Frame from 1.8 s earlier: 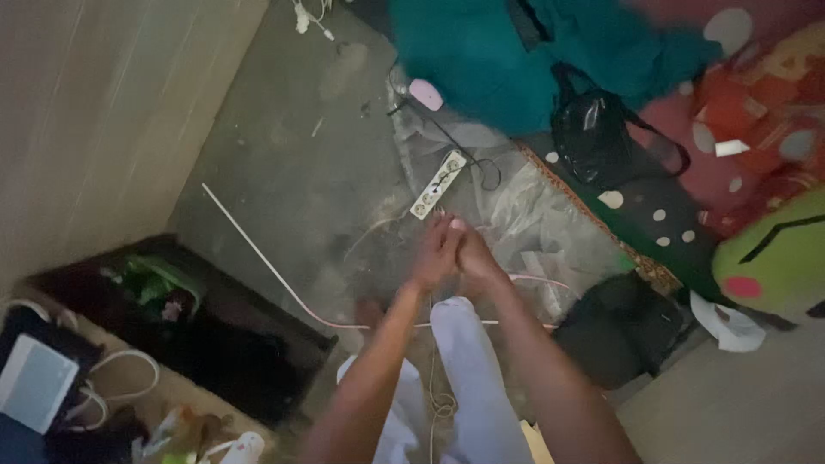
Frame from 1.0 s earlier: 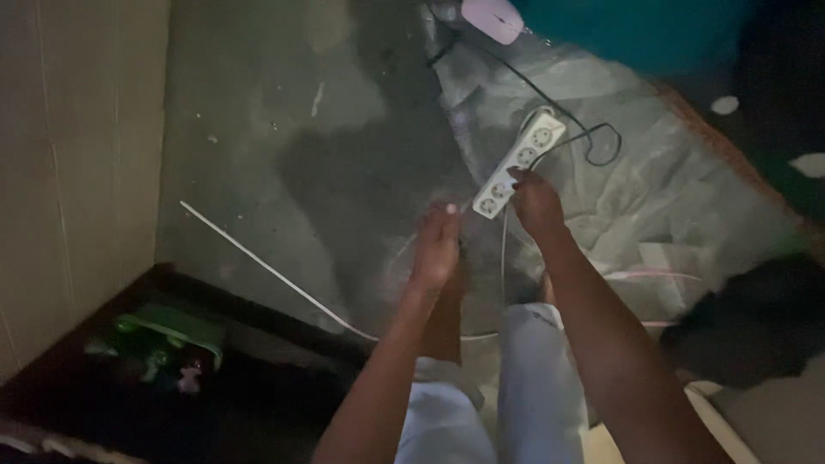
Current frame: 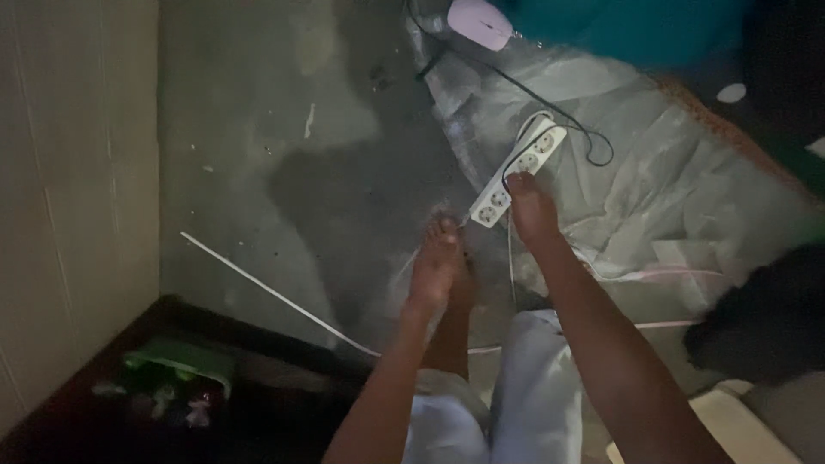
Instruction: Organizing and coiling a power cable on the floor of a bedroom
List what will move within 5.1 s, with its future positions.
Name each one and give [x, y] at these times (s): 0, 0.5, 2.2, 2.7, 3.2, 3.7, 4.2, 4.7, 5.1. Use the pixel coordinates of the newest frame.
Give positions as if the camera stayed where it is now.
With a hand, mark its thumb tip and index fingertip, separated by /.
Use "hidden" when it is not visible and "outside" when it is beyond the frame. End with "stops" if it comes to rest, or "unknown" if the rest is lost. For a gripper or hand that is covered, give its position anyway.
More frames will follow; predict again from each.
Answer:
white power strip: [518, 173] [502, 188] hidden [518, 233] stops
white charger with black cable: [512, 183] [493, 195] hidden hidden hidden hidden hidden hidden hidden
left hand: [453, 237]/[442, 219] [457, 244]/[459, 252] unknown
right hand: [516, 193]/[514, 183] [494, 205]/[497, 202] unknown

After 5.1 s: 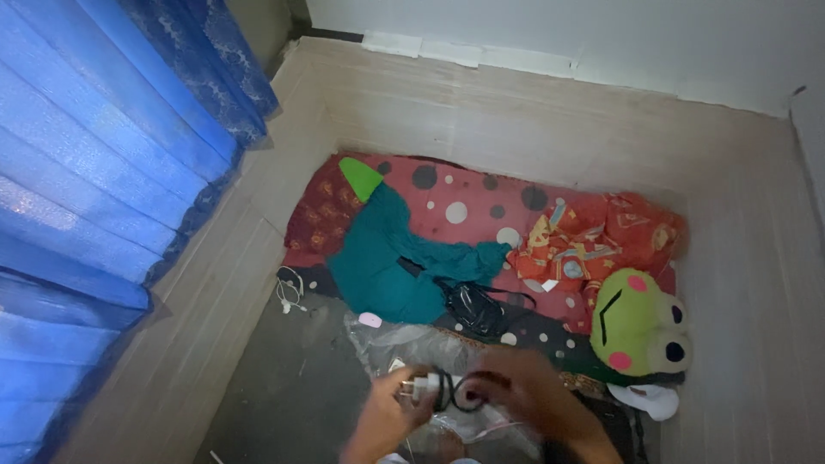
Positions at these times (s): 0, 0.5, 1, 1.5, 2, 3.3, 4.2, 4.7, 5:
white charger with black cable: [436, 389] [424, 367] [446, 429] [426, 389] [392, 404] [321, 400] [433, 327] [492, 280] [488, 296]
larger white charger adapter: [549, 285] [549, 285] [549, 285] [549, 285] [549, 285] [549, 285] [549, 285] [549, 285] [517, 287]
left hand: [432, 393]/[434, 377] [420, 373]/[420, 359] [432, 428]/[435, 410] [418, 401]/[412, 382] [398, 415]/[393, 397] [310, 406]/[312, 391] [450, 324]/[444, 323] [508, 285]/[502, 284] [499, 301]/[494, 296]
right hand: [468, 390]/[474, 381] [441, 414]/[434, 409] [468, 407]/[466, 396] [430, 418]/[424, 417] [405, 425]/[400, 410] [342, 402]/[334, 418] [455, 328]/[456, 322] [527, 312]/[522, 317] [515, 327]/[514, 331]

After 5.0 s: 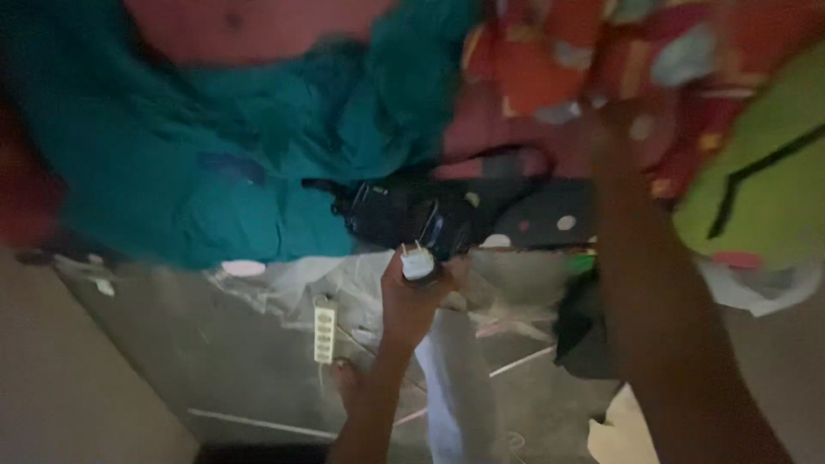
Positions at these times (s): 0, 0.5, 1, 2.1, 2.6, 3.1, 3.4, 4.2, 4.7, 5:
white charger with black cable: [418, 266] [306, 310] [83, 424] [27, 446] outside outside outside outside outside hidden
larger white charger adapter: [493, 183] [341, 280] [65, 412] outside outside outside outside outside outside outside
white USB cable: [85, 269] [85, 269] [85, 269] outside outside outside outside outside outside outside
left hand: [450, 270]/[435, 260] [329, 307]/[313, 302] [77, 410]/[97, 402] [20, 431]/[39, 423] outside outside outside outside outside outside
right hand: [500, 205]/[501, 202] [353, 294]/[363, 253] [162, 326]/[177, 320] outside outside outside outside outside outside outside

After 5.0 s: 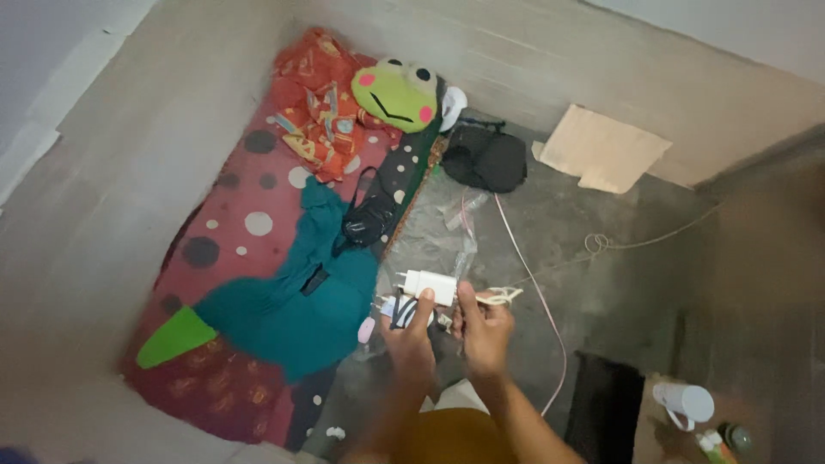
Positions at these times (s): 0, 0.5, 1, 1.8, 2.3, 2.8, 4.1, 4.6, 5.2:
white charger with black cable: [402, 311] [375, 295] [376, 300] [403, 293] [393, 331] [378, 310] [310, 329] [301, 297] [345, 314]
larger white charger adapter: [431, 287] [405, 278] [435, 305] [443, 285] [441, 366] [411, 317] [312, 275] [360, 270] [404, 309]
white USB cable: [494, 296] [478, 304] [462, 310] [458, 325] [456, 334] [411, 338] [368, 315] [386, 313] [426, 318]
left hand: [427, 296]/[419, 294] [402, 283]/[394, 278] [405, 303]/[411, 298] [434, 300]/[417, 293] [414, 368]/[401, 338] [403, 336]/[385, 318] [279, 294]/[318, 264] [348, 290]/[323, 292] [385, 324]/[365, 319]
right hand: [464, 287]/[460, 306] [431, 324]/[465, 282] [445, 330]/[440, 292] [436, 329]/[428, 332] [443, 350]/[454, 333] [415, 377]/[420, 371] [423, 375]/[426, 379] [420, 357]/[414, 351] [420, 355]/[422, 335]

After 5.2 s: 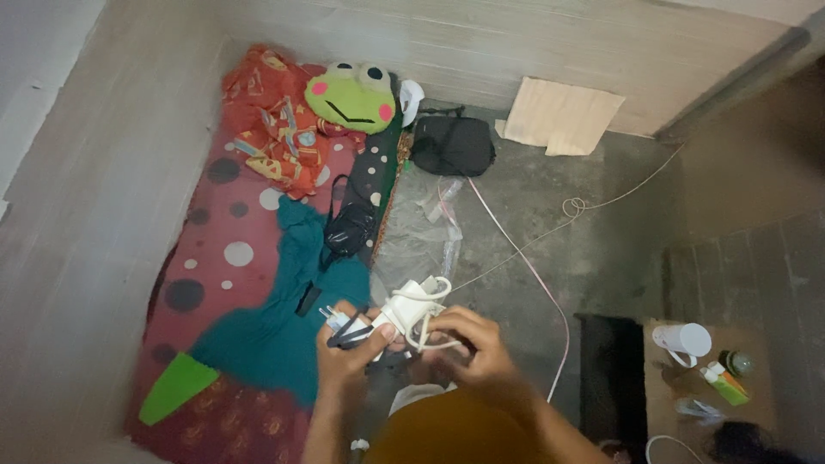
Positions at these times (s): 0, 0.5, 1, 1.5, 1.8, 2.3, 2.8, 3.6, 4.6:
white charger with black cable: [347, 327] [375, 349] [402, 363] [416, 377] [414, 370] [384, 336] [389, 348] [384, 355] [384, 344]
larger white charger adapter: [405, 309] [424, 321] [458, 357] [475, 394] [472, 389] [432, 342] [431, 350] [421, 339] [428, 333]
white USB cable: [428, 313] [439, 308] [480, 351] [499, 396] [498, 389] [455, 325] [456, 333] [441, 335] [463, 331]
left hand: [389, 328]/[368, 328] [417, 344]/[394, 340] [442, 374]/[419, 366] [452, 402]/[431, 385] [449, 400]/[425, 380] [408, 348]/[407, 324] [405, 355]/[407, 341] [394, 377]/[412, 347] [406, 357]/[414, 346]
right hand: [430, 352]/[427, 332] [439, 342]/[441, 338] [452, 369]/[445, 361] [459, 369]/[459, 378] [460, 375]/[454, 373] [462, 336]/[459, 322] [464, 315]/[447, 326] [455, 348]/[458, 348] [495, 321]/[489, 351]

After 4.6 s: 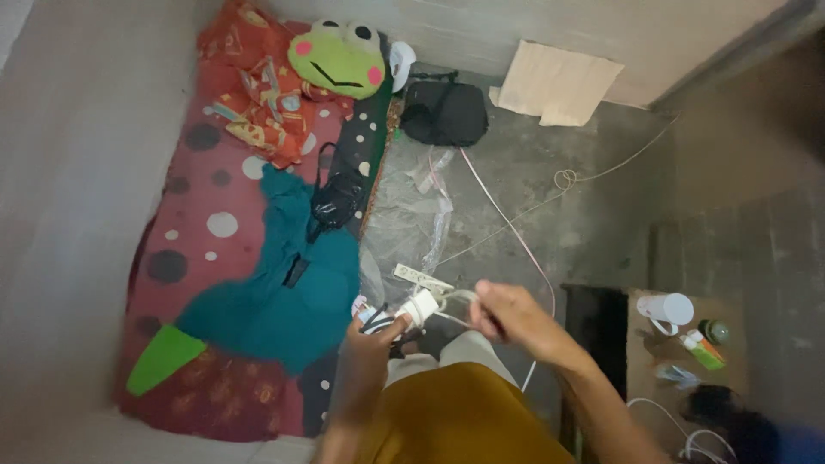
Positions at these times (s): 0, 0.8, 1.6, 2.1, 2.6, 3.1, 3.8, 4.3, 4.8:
white charger with black cable: [373, 318] [389, 322] [351, 312] [341, 294] [392, 302] [373, 305] [452, 312] [570, 315] [622, 322]
larger white charger adapter: [418, 308] [431, 318] [385, 298] [380, 280] [450, 313] [415, 302] [482, 347] [596, 348] [656, 340]
white USB cable: [454, 305] [506, 309] [473, 288] [464, 277] [480, 287] [432, 308] [508, 339] [619, 359] [661, 344]
left hand: [395, 332]/[403, 321] [421, 328]/[406, 322] [385, 307]/[365, 308] [375, 289]/[357, 287] [423, 315]/[410, 304] [402, 319]/[384, 305] [463, 350]/[460, 322] [578, 355]/[580, 330] [640, 355]/[633, 332]
right hand: [486, 296]/[480, 326] [592, 316]/[547, 322] [510, 310]/[512, 315] [520, 304]/[530, 315] [431, 313]/[451, 260] [444, 331]/[447, 326] [520, 357]/[520, 345] [601, 399]/[600, 393] [633, 437]/[629, 429]

